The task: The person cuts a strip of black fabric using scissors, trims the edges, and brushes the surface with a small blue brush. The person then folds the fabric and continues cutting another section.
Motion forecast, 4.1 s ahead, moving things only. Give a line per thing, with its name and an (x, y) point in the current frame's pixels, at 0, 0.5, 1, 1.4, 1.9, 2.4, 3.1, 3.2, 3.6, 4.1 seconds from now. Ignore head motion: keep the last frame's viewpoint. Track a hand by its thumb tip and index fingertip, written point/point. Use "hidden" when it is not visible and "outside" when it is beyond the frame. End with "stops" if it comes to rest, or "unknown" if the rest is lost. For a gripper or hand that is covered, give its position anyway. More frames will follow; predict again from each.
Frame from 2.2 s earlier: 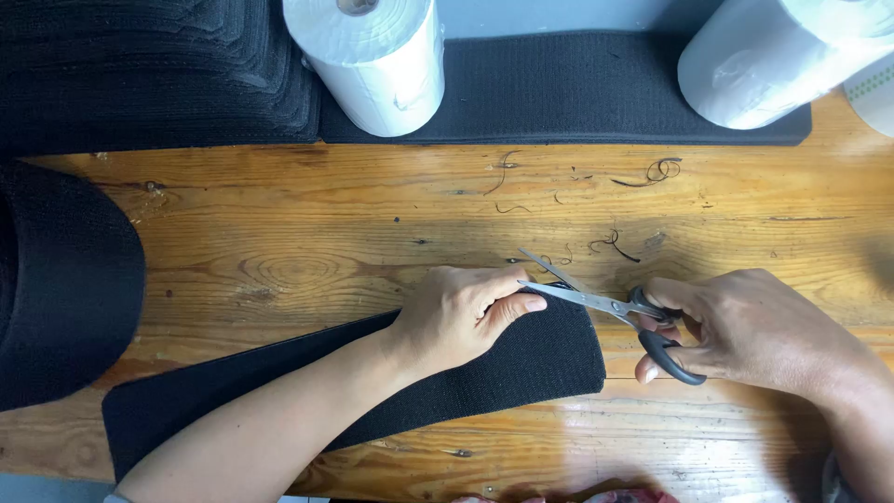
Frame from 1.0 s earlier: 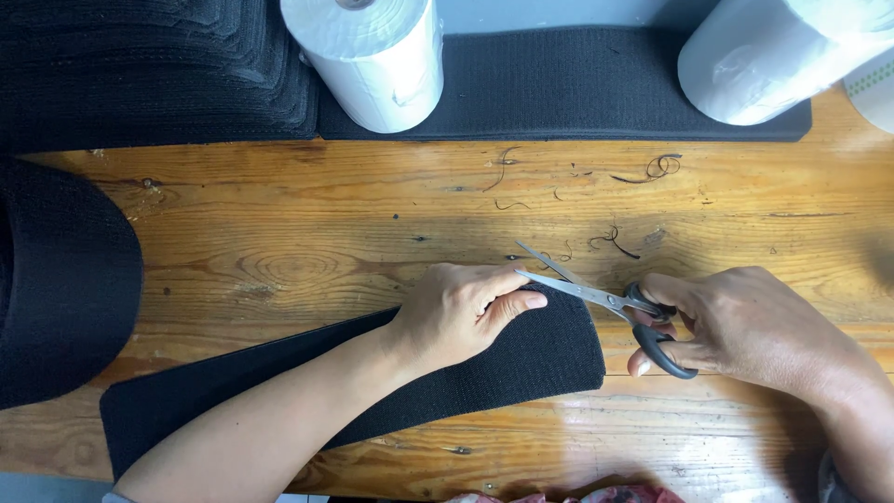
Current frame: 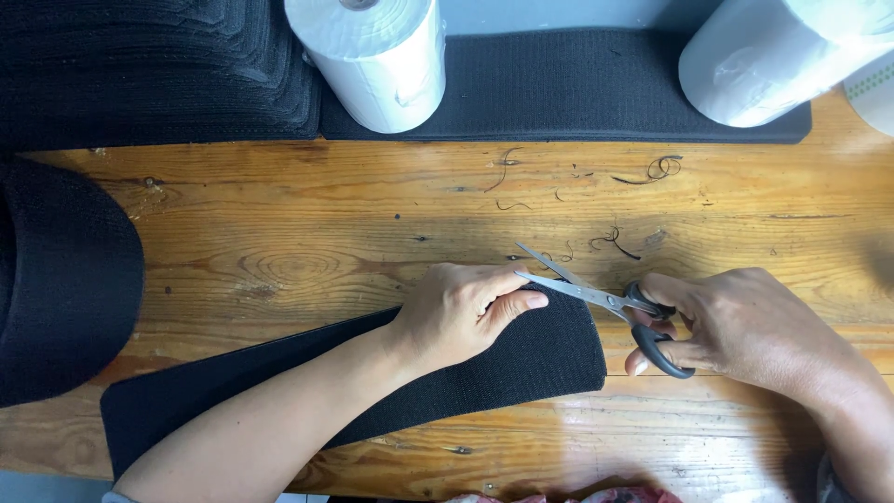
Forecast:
black-handled scissors: (613, 302) (611, 300) (611, 303) (611, 304) (609, 298) (608, 295) (608, 298) (607, 293) (629, 292) (614, 303)
left hand: (538, 300)/(508, 305) (537, 298)/(512, 303) (538, 299)/(513, 305) (537, 298)/(521, 294) (538, 300)/(513, 304) (536, 298)/(514, 301) (539, 301)/(529, 294) (538, 298)/(505, 305) stops
right hand: (633, 376)/(665, 327) (630, 367)/(668, 328) (628, 371)/(668, 326) (628, 376)/(665, 329) (623, 369)/(661, 322) (622, 359)/(664, 319) (632, 344)/(661, 328) (626, 349)/(660, 320) (646, 365)/(670, 313) (635, 376)/(664, 327)

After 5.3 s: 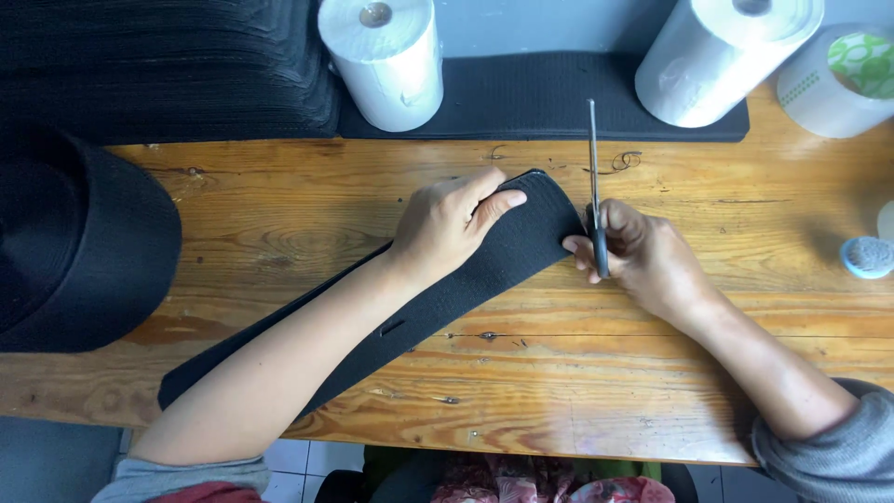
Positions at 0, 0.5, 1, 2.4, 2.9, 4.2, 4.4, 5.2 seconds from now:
black-handled scissors: (595, 204) (556, 197) (582, 190) (562, 221) (563, 222) (563, 235) stops
layered black fabric strip: (405, 307) (379, 301) stops
left hand: (515, 193)/(494, 203) (483, 199)/(460, 197) (477, 199)/(450, 208) (455, 180)/(445, 185) (457, 183)/(438, 191) (459, 185)/(435, 199) stops
right hand: (566, 248)/(580, 249) (546, 232)/(566, 231) (551, 222)/(558, 214) (549, 260)/(549, 267) (549, 263)/(553, 270) (547, 272)/(558, 293) stops

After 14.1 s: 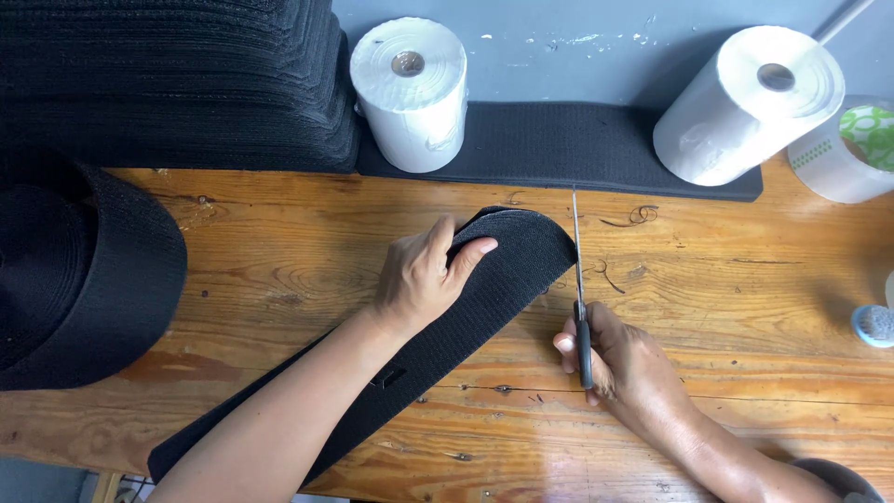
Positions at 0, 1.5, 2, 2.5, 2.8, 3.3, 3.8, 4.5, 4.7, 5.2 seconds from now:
black-handled scissors: (580, 292) (581, 297) (578, 297) (579, 296) (580, 297) (582, 294) (621, 258) (683, 244) (700, 252) (713, 288)
right hand: (563, 337)/(575, 350) (566, 345)/(572, 348) (564, 351)/(572, 343) (560, 348)/(571, 343) (565, 348)/(572, 342) (568, 346)/(577, 340) (595, 301)/(606, 292) (701, 288)/(713, 259) (733, 285)/(753, 258) (757, 279)/(781, 276)

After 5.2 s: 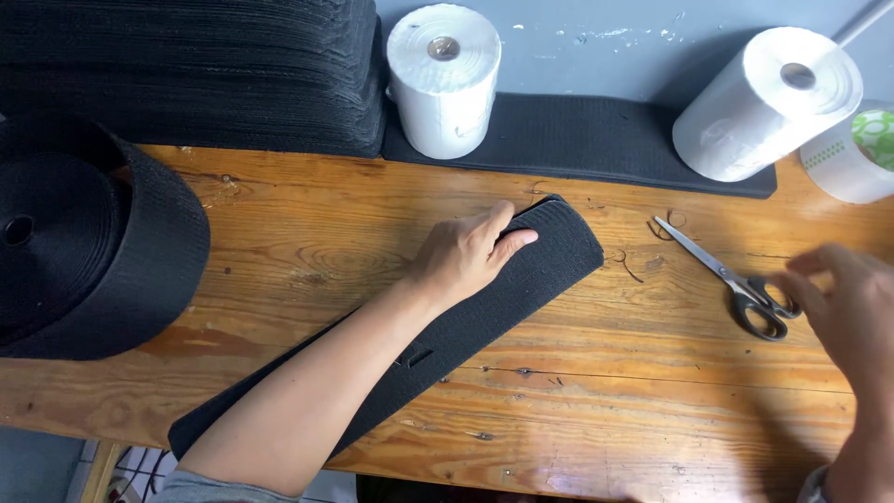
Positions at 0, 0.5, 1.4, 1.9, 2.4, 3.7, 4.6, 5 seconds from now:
left hand: (532, 237)/(498, 233) (530, 237)/(503, 237) (527, 230)/(497, 245) (524, 228)/(496, 247) (523, 230)/(498, 246) (509, 228)/(483, 245) (511, 237)/(480, 251) (510, 240)/(481, 253)
right hand: (773, 273)/(796, 270) (561, 209)/(557, 210) (561, 209)/(563, 224) (558, 213)/(561, 228) (558, 212)/(562, 229) (602, 266)/(601, 298) (605, 277)/(608, 308) (603, 283)/(605, 306)

